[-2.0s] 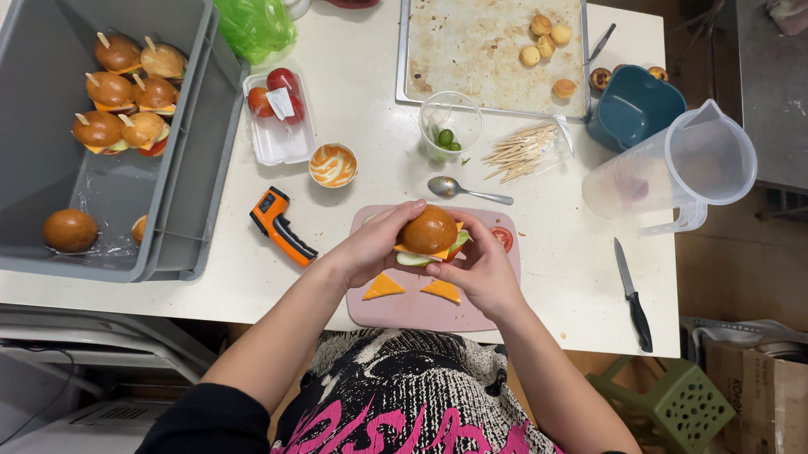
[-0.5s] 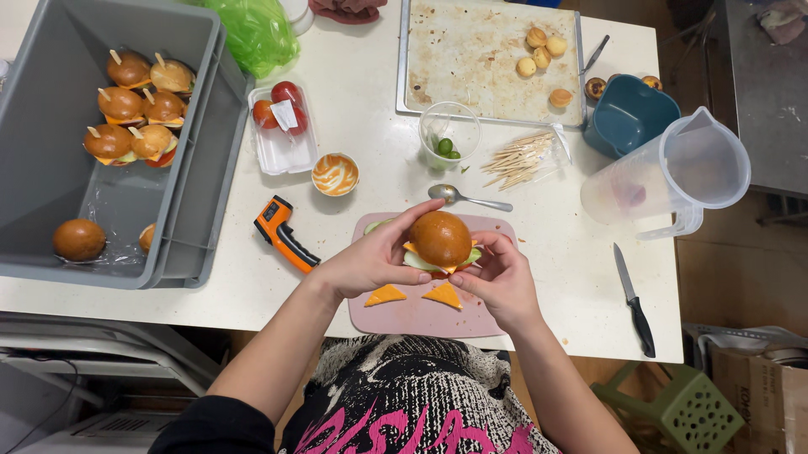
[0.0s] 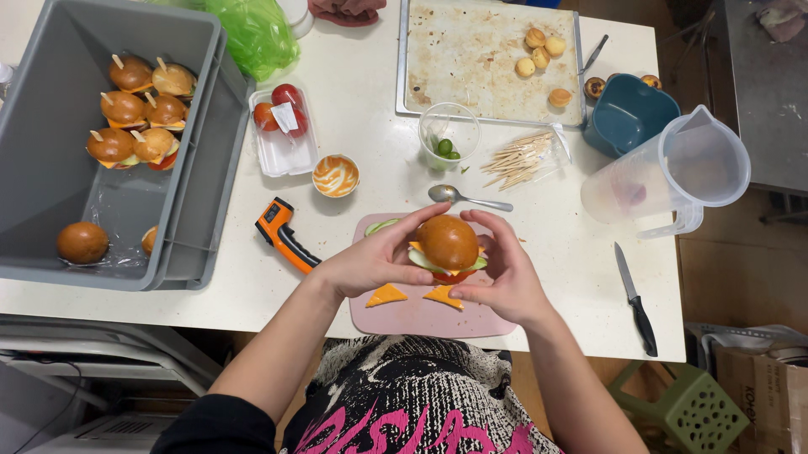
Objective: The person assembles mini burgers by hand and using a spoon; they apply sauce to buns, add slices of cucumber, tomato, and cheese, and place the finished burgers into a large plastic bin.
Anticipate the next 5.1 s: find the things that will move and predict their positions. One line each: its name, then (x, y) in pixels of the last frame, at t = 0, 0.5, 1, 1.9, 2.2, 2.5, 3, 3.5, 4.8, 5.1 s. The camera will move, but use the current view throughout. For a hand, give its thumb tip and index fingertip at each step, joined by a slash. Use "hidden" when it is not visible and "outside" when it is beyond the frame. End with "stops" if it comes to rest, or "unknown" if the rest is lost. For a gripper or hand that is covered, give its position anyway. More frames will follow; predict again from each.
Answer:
mini burger with cheese, cucumber and tomato: (447, 246) (452, 246) (450, 236) (413, 250) (412, 243) (416, 236) (418, 233) (379, 241) (454, 206) (453, 200)
left hand: (429, 281)/(448, 203) (439, 284)/(445, 206) (398, 249)/(439, 211) (374, 222)/(414, 217) (369, 217)/(412, 207) (367, 212)/(414, 198) (368, 208)/(414, 196) (341, 216)/(380, 214) (403, 211)/(447, 157) (404, 204)/(446, 159)
right hand: (455, 291)/(473, 215) (451, 290)/(465, 221) (434, 272)/(461, 213) (461, 269)/(467, 258) (455, 273)/(451, 275) (447, 268)/(445, 249) (447, 270)/(444, 248) (472, 267)/(473, 259) (473, 248)/(461, 190) (479, 239)/(481, 186)

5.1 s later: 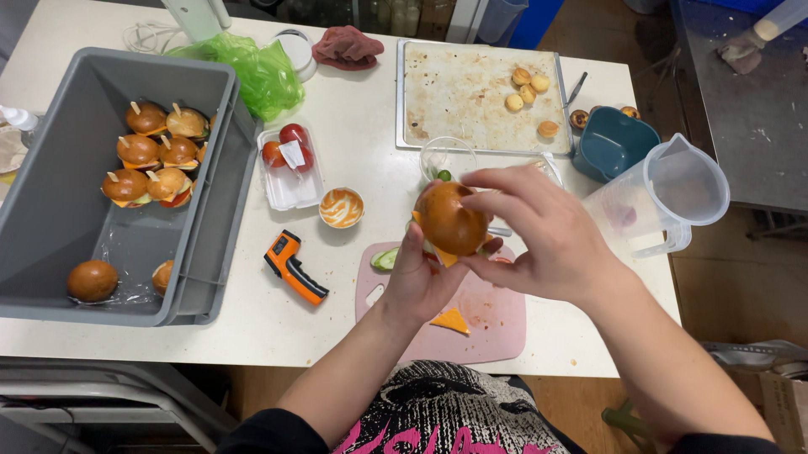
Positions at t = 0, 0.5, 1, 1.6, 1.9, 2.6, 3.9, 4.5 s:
mini burger with cheese, cucumber and tomato: (451, 221) (448, 203) (446, 201) (446, 201) (445, 202) (442, 207) (438, 209) (431, 225)
left hand: (405, 226)/(442, 185) (405, 208)/(453, 190) (388, 207)/(455, 193) (391, 208)/(456, 197) (390, 209)/(454, 197) (388, 212)/(447, 204) (382, 213)/(439, 197) (372, 217)/(433, 194)
right hand: (476, 255)/(476, 205) (454, 252)/(473, 217) (433, 258)/(455, 210) (435, 260)/(452, 208) (436, 261)/(453, 209) (461, 267)/(452, 217) (460, 258)/(455, 217) (443, 260)/(437, 201)

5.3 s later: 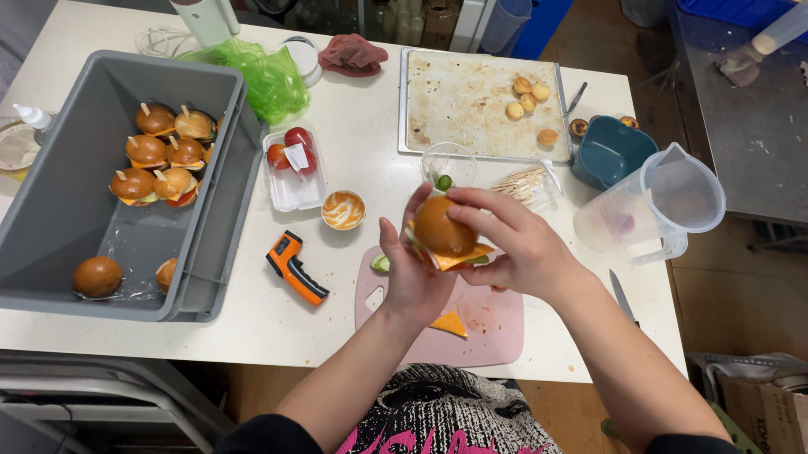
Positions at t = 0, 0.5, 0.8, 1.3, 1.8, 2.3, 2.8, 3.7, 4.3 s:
mini burger with cheese, cucumber and tomato: (444, 232) (437, 245) (423, 255) (378, 279) (388, 273) (416, 249) (431, 268) (443, 282) (443, 282)
wooden pick: hidden hidden hidden hidden hidden (481, 197) (476, 248) (464, 259) (467, 271)
left hand: (375, 217)/(429, 189) (379, 225)/(434, 205) (376, 228)/(420, 222) (341, 255)/(373, 251) (361, 243)/(391, 246) (384, 219)/(417, 222) (390, 230)/(433, 236) (408, 240)/(450, 247) (405, 244)/(448, 250)
right hand: (463, 266)/(454, 207) (452, 283)/(443, 225) (437, 294)/(426, 233) (511, 258)/(515, 246) (500, 220)/(495, 213) (484, 201)/(483, 194) (497, 252)/(489, 248) (475, 274)/(461, 258) (466, 264)/(487, 275)

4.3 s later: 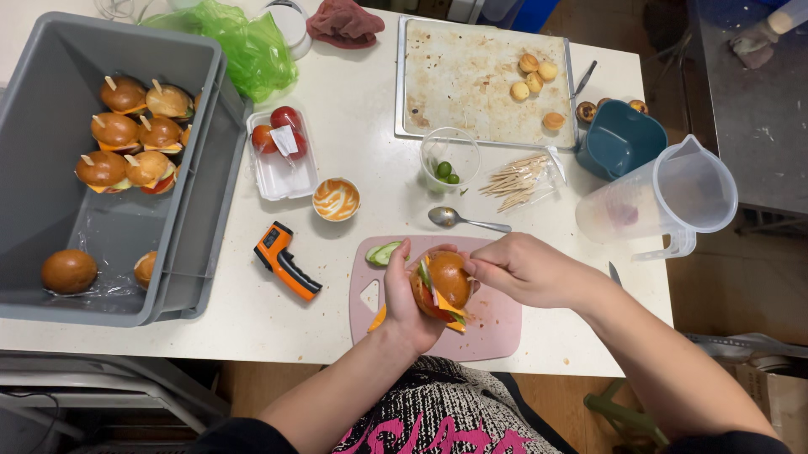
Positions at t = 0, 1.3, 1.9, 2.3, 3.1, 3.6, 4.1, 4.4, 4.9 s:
mini burger with cheese, cucumber and tomato: (443, 284) (452, 288) (439, 290) (397, 301) (156, 230) (139, 222) (120, 216) stops
wooden pick: (468, 275) (475, 279) (458, 273) (401, 289) (155, 226) (139, 218) (122, 211) stops
left hand: (404, 242)/(449, 250) (411, 249)/(456, 256) (381, 272)/(420, 259) (379, 294)/(385, 276) (140, 223)/(140, 221) (140, 213)/(126, 210) (114, 255)/(125, 198) (131, 248)/(128, 198) (139, 243)/(115, 196)
right hand: (468, 268)/(490, 278) (483, 283)/(493, 290) (439, 332)/(444, 267) (412, 326)/(395, 279) (299, 262)/(305, 214) (254, 271)/(265, 235) (249, 267)/(252, 235) (251, 269)/(254, 240) (250, 268)/(254, 241)

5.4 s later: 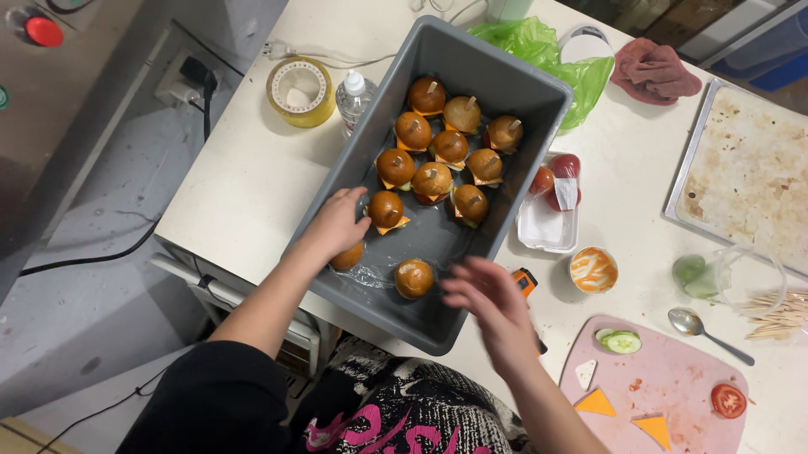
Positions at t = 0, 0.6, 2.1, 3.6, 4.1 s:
sliced golden bun: (414, 279) (414, 279) (429, 297) outside (624, 389)
left hand: (367, 222)/(361, 188) (367, 222)/(380, 187) (396, 256)/(415, 243) (703, 406)/(745, 420) (571, 350)/(611, 363)
right hand: (474, 295)/(474, 267) (405, 217)/(408, 222) (431, 317)/(428, 258) outside/(786, 430) (701, 383)/(701, 361)

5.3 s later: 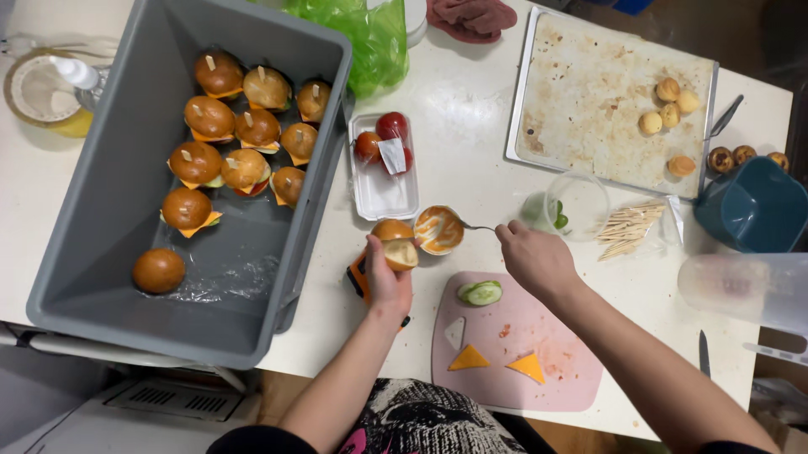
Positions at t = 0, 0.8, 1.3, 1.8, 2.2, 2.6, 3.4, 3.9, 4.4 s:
sliced golden bun: (394, 245) (403, 230) (392, 240) (427, 279) (443, 303) (434, 325) (398, 303) (359, 259) (358, 253)
metal spoon: (475, 227) (474, 249) (469, 268) (485, 309) (481, 341) (486, 364) (462, 347) (471, 229) (472, 227)
left hand: (365, 238)/(390, 232) (375, 220)/(400, 215) (364, 229)/(393, 224) (398, 268)/(423, 251) (410, 298)/(437, 263) (394, 326)/(433, 278) (366, 305)/(400, 266) (322, 256)/(353, 230) (322, 247)/(353, 225)
right hand: (509, 246)/(507, 241) (498, 254)/(494, 256) (493, 287)/(488, 288) (522, 337)/(512, 333) (527, 387)/(519, 366) (559, 447)/(540, 395) (543, 403)/(507, 353) (491, 244)/(488, 242) (493, 240)/(490, 237)

